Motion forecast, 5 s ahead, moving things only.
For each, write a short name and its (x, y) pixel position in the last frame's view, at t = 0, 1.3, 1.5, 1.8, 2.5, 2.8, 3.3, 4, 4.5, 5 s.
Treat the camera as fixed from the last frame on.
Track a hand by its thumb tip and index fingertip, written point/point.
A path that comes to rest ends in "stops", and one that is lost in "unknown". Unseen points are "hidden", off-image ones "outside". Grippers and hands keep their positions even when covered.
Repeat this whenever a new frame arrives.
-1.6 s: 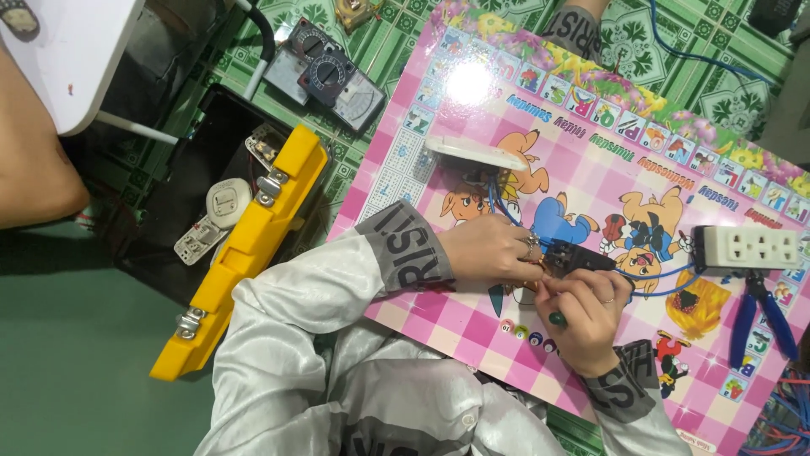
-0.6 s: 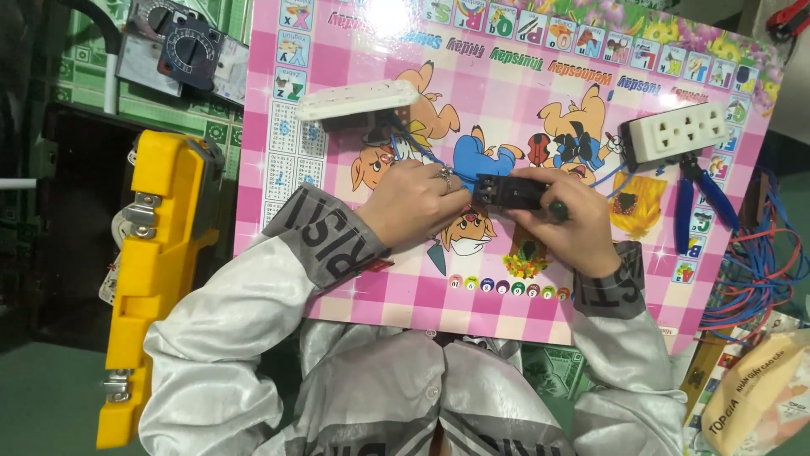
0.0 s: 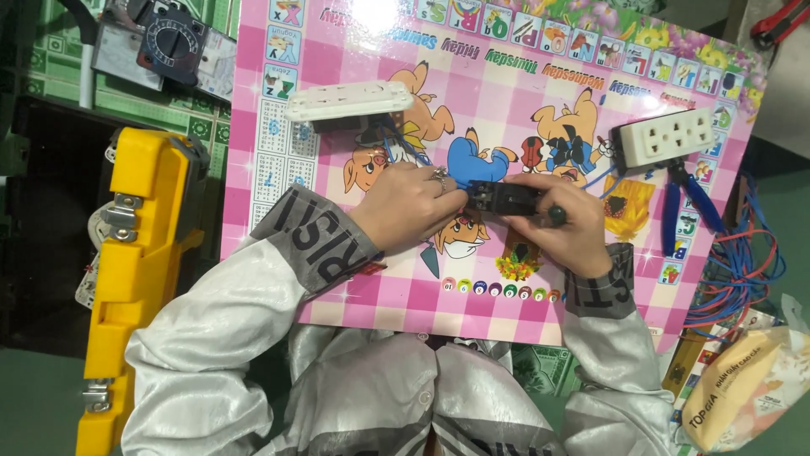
green-handled screwdriver: (556, 215) (561, 221) (562, 222) (566, 221) (502, 270) (494, 268) (517, 258) (511, 261) (504, 261) (536, 241)
left hand: (459, 203)/(463, 195) (460, 203)/(464, 199) (461, 207)/(464, 202) (463, 202)/(465, 198) (464, 221)/(459, 215) (464, 220)/(458, 216) (463, 223)/(459, 217) (468, 223)/(458, 219) (468, 228)/(459, 220) (464, 208)/(458, 207)
right hand: (504, 215)/(541, 222) (507, 219)/(549, 230) (508, 217)/(549, 230) (508, 217)/(552, 231) (460, 229)/(496, 250) (458, 222)/(487, 250) (469, 225)/(500, 257) (470, 227)/(497, 254) (465, 224)/(492, 253) (483, 221)/(524, 234)

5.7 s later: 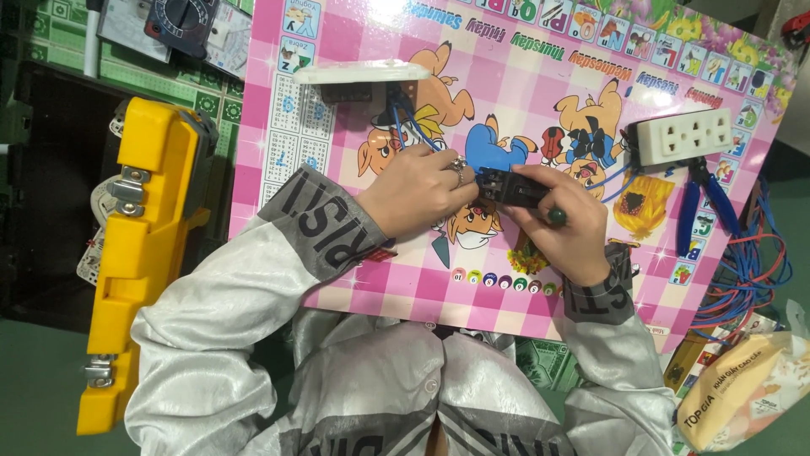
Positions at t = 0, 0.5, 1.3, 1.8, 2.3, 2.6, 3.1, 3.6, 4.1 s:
green-handled screwdriver: (556, 217) (557, 216) (557, 217) (558, 217) (560, 217) (562, 217) (561, 218) (562, 218) (574, 215)
right hand: (506, 202)/(541, 221) (506, 201)/(541, 222) (505, 202)/(543, 224) (507, 202)/(544, 224) (507, 203)/(546, 223) (508, 203)/(547, 226) (508, 204)/(547, 225) (507, 203)/(544, 223) (514, 205)/(558, 225)

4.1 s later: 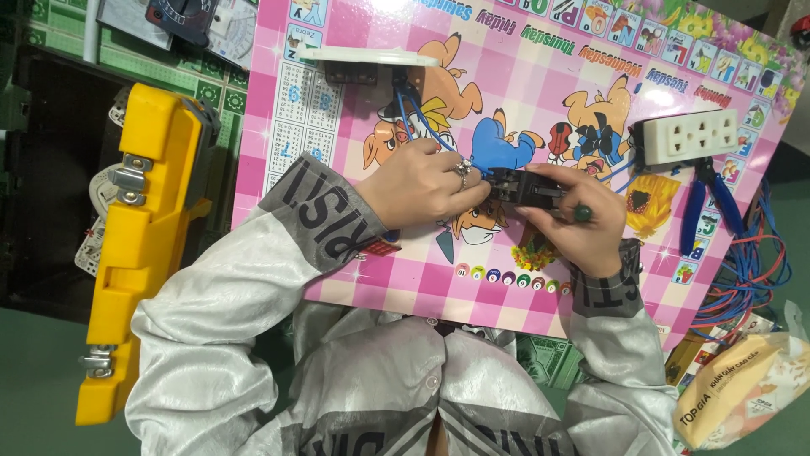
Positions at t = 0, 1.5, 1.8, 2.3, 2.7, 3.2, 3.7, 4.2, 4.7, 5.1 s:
black circuit breaker: (525, 187) (525, 188) (518, 188) (512, 190) (511, 191) (513, 194) (516, 190) (510, 188) stops
green-handled screwdriver: (581, 214) (578, 223) (559, 221) (556, 222) (556, 222) (562, 219) (598, 218) (553, 194) (550, 190) (557, 181)
white socket panel with switch: (370, 60) (368, 69) (367, 75) (367, 75) (368, 75) (368, 78) (363, 69) stops
left hand: (481, 191)/(483, 186) (480, 181)/(485, 182) (481, 179)/(479, 176) (479, 185)/(476, 175) (474, 182)/(470, 174) (469, 184)/(479, 173) (468, 183)/(480, 174) (471, 183)/(476, 176) (478, 198)/(482, 165) (480, 196)/(484, 164)
right hand: (520, 203)/(564, 224) (519, 200)/(562, 229) (509, 197)/(545, 222) (509, 202)/(543, 222) (509, 201)/(541, 222) (505, 219)/(546, 225) (602, 217)/(573, 214) (543, 179)/(534, 187) (530, 180)/(521, 183) (546, 174)/(527, 178)

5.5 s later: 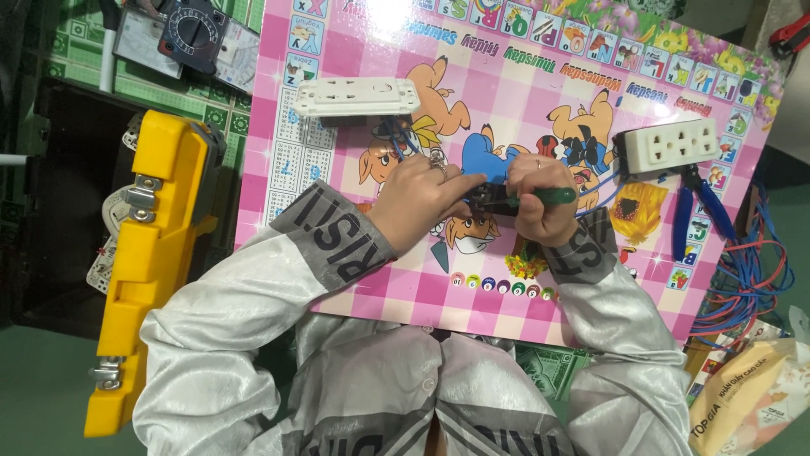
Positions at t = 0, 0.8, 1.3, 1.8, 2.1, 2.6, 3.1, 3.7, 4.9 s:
black circuit breaker: (496, 198) (494, 198) (493, 197) (492, 197) (501, 195) (498, 189) (487, 186) (484, 179) (490, 185)
green-handled screwdriver: (540, 198) (540, 197) (533, 204) (533, 207) (534, 186) (495, 209) hidden hidden hidden
left hand: (469, 210)/(476, 178) (481, 221)/(484, 172) (477, 208)/(483, 175) (478, 207)/(484, 173) (468, 208)/(481, 171) (466, 199)/(467, 170) stops
right hand: (528, 195)/(514, 194) (523, 195)/(512, 195) (507, 200)/(502, 194) (505, 202)/(502, 197) (503, 188)/(531, 142) (520, 238)/(507, 215) (521, 211)/(511, 197) (517, 202)/(495, 195) (493, 196)/(504, 204)

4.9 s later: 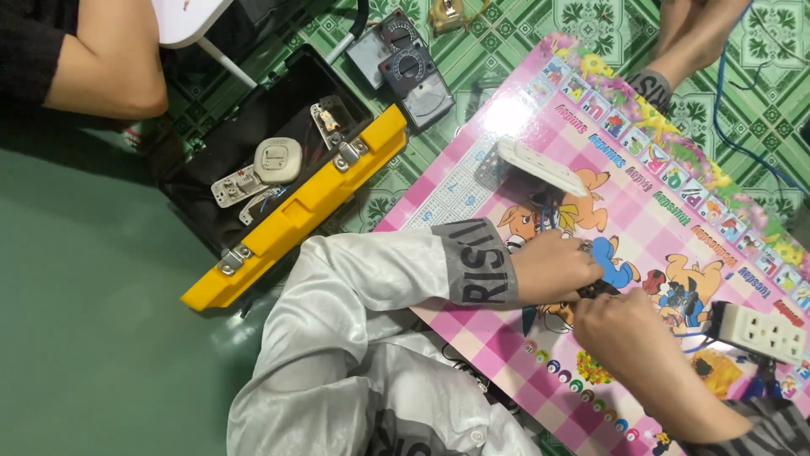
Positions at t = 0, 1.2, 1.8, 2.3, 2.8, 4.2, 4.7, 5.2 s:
black circuit breaker: (597, 291) (609, 299) (612, 306) (607, 302) (611, 304) (609, 298) (614, 300) (606, 300)
green-handled screwdriver: hidden hidden (657, 345) (648, 337) (639, 329) (633, 310) (636, 321) (639, 331)
left hand: (573, 290)/(581, 274) (584, 298)/(600, 274) (579, 299)/(597, 278) (581, 298)/(598, 280) (581, 299)/(599, 280) (578, 300)/(598, 272) (580, 298)/(599, 273) (579, 298)/(594, 277)
right hand: (600, 301)/(606, 313) (646, 329)/(662, 332) (636, 334)/(647, 333) (624, 319)/(634, 336) (627, 323)/(634, 342) (631, 312)/(659, 317) (628, 321)/(638, 315) (626, 301)/(632, 321)

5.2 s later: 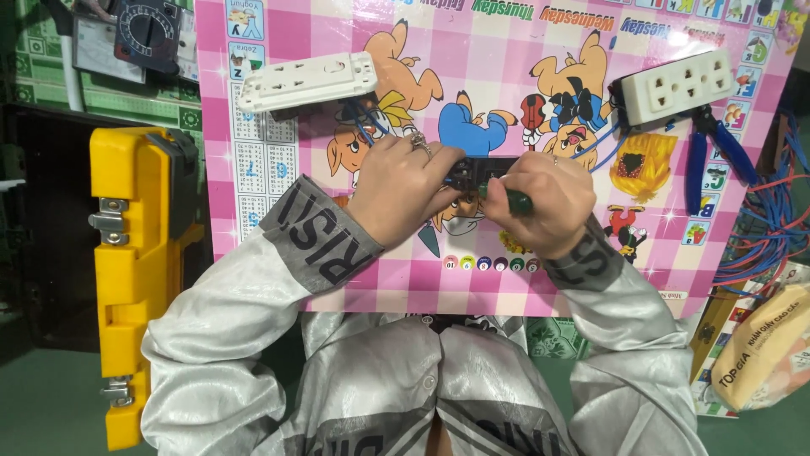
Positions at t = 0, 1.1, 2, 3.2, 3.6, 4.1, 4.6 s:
black circuit breaker: (481, 172) (470, 190) (470, 190) (470, 190) (470, 190) (481, 184) (485, 183)
green-handled screwdriver: (513, 200) (371, 239) hidden (492, 186) (500, 193) (521, 193) (505, 199)
pair of blue wires: (373, 127) (377, 150) (377, 150) (377, 150) (377, 150) (377, 135) (377, 136)
left hand: (456, 185)/(458, 153) (320, 206)/(367, 205) unknown
right hand: (482, 177)/(503, 191) (436, 262)/(452, 246) (621, 142)/(595, 135) (497, 207)/(489, 179) (495, 213)/(497, 196) (504, 198)/(516, 182) (483, 189)/(501, 200)

